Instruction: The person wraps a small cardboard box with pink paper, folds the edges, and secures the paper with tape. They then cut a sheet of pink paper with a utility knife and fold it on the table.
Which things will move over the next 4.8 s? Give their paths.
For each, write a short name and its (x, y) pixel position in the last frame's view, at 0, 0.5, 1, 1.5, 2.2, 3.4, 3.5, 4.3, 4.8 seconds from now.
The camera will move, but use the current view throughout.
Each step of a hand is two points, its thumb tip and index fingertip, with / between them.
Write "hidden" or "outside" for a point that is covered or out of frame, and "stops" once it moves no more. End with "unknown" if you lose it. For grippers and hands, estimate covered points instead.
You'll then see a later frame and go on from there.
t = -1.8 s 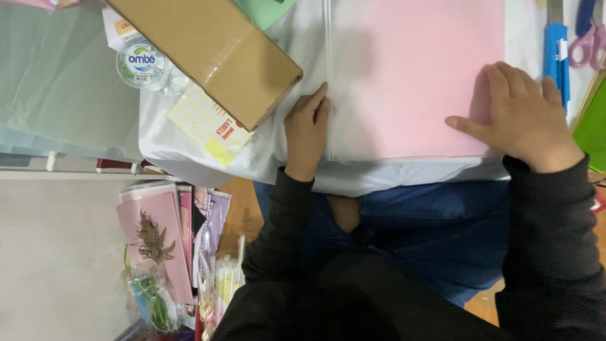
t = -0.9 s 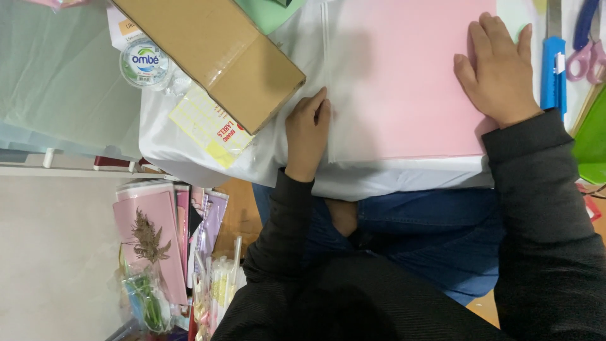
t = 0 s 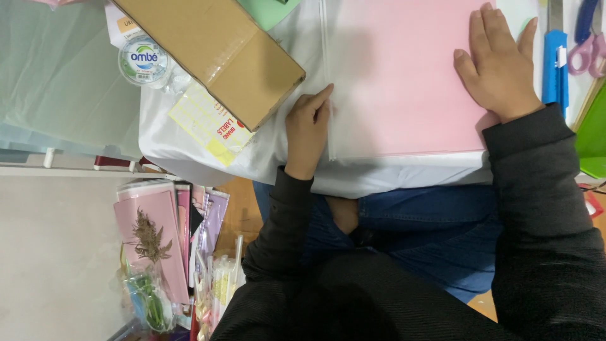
pink wrapping paper: (413, 66) (409, 72) (405, 72) (405, 74) (405, 72) (407, 84) (407, 83) (398, 83) (404, 86)
left hand: (324, 102)/(329, 84) (342, 151)/(337, 132) (334, 154)/(325, 127) (331, 159)/(318, 132) (459, 36)/(465, 7) (479, 18)/outside (479, 18)/outside (488, 26)/outside (493, 27)/outside
right hand: (460, 52)/(474, 13) (461, 53)/(473, 15) (461, 53)/(474, 14) (460, 52)/(473, 15) (456, 48)/(468, 11) (457, 45)/(478, 7) (458, 46)/(479, 9) (458, 154)/(511, 116) (476, 181)/(522, 149)

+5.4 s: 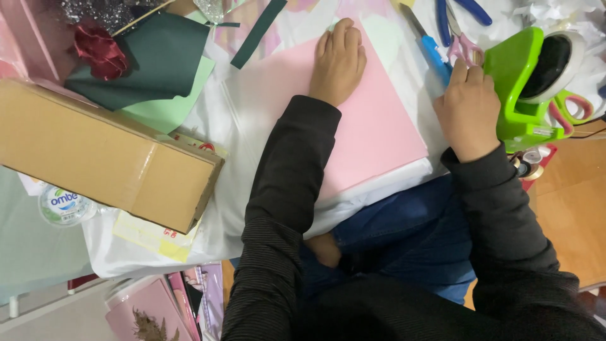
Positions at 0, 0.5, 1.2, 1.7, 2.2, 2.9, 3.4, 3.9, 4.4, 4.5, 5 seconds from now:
blue utility knife: (437, 59) (454, 215) (448, 226) (435, 201) (435, 179) (430, 172) (431, 168) (441, 179) (438, 170) (434, 163) (434, 151)
left hand: (358, 47)/(357, 44) (341, 41)/(352, 50) (347, 45)/(356, 48) (357, 51)/(355, 51) (390, 72)/(359, 49) (405, 102)/(366, 43) (405, 103)/(367, 39) stops
right hand: (454, 98)/(462, 65) (466, 244)/(461, 205) (463, 257)/(455, 219) (441, 234)/(444, 194) (437, 215)/(439, 180) (435, 209)/(436, 175) (437, 203)/(438, 172) (449, 210)/(448, 179) (448, 201)/(446, 170) (444, 195)/(442, 164) (441, 182)/(438, 151)

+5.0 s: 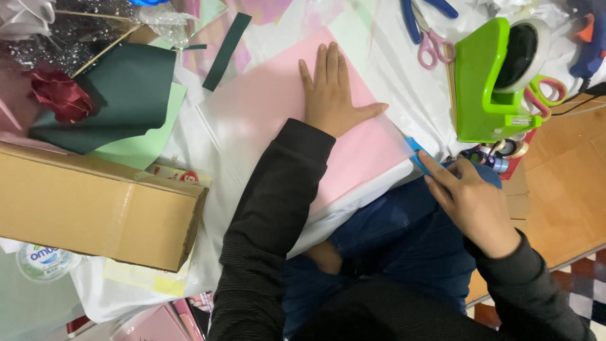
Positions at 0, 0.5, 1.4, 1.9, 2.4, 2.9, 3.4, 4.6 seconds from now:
pink wrapping paper: (305, 131) (307, 128) (313, 135) (312, 134) (306, 129) (306, 129) (301, 131) (291, 168)
blue utility knife: (419, 154) (403, 129) (399, 130) (420, 148) (416, 79) (403, 59) stops
left hand: (385, 107)/(340, 48) (389, 111)/(338, 47) (392, 121)/(348, 59) (373, 86)/(341, 70) (368, 117)/(350, 98) (264, 269)/(259, 256) (260, 234)/(254, 218) (242, 258)/(243, 243)
right hand: (431, 184)/(424, 154) (417, 158)/(407, 126) (414, 165)/(403, 131) (432, 181)/(425, 145) (430, 113)/(429, 71) (413, 146)/(422, 146) (398, 165)/(402, 162) (353, 136)/(336, 117)

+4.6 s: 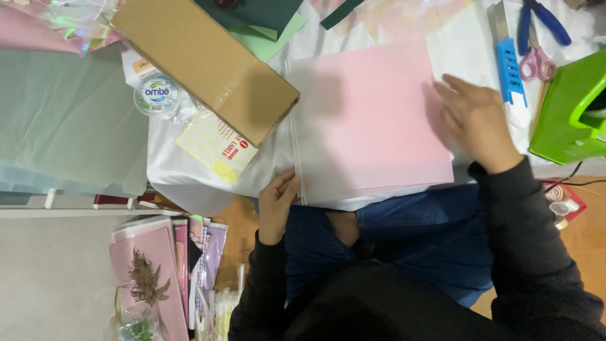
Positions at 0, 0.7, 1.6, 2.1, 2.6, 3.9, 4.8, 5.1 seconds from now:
pink wrapping paper: (367, 123) (389, 124) (389, 124) (388, 124) (387, 119) (384, 125) (376, 130) (377, 128)
left hand: (298, 178)/(300, 169) (319, 180)/(319, 171) (320, 182)/(322, 176) (320, 183)/(321, 177) (330, 190)/(327, 183) (444, 80)/(458, 36) (446, 78)/(450, 59) (456, 86)/(451, 59)
right hand: (445, 106)/(438, 82) (444, 121)/(454, 86) (440, 120)/(446, 92) (440, 120)/(446, 92) (441, 121)/(447, 91) (458, 74)/(461, 52) (494, 139)/(480, 132) (492, 191)/(485, 178)

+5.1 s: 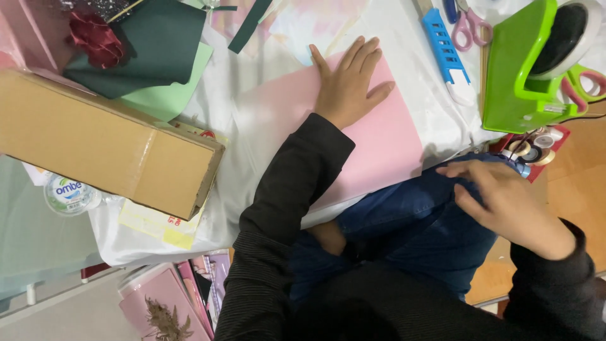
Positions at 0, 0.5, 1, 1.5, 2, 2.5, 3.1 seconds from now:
left hand: (391, 81)/(379, 52) (395, 90)/(378, 53) (395, 91)/(377, 52) (395, 90)/(385, 67) (392, 78)/(384, 85) (393, 85)/(386, 90) (389, 80)/(357, 96)
right hand: (455, 189)/(444, 175) (423, 178)/(432, 170) (430, 166)/(436, 154) (366, 167)/(398, 130) (343, 171)/(371, 150) (356, 161)/(370, 140) (445, 74)/(453, 60)

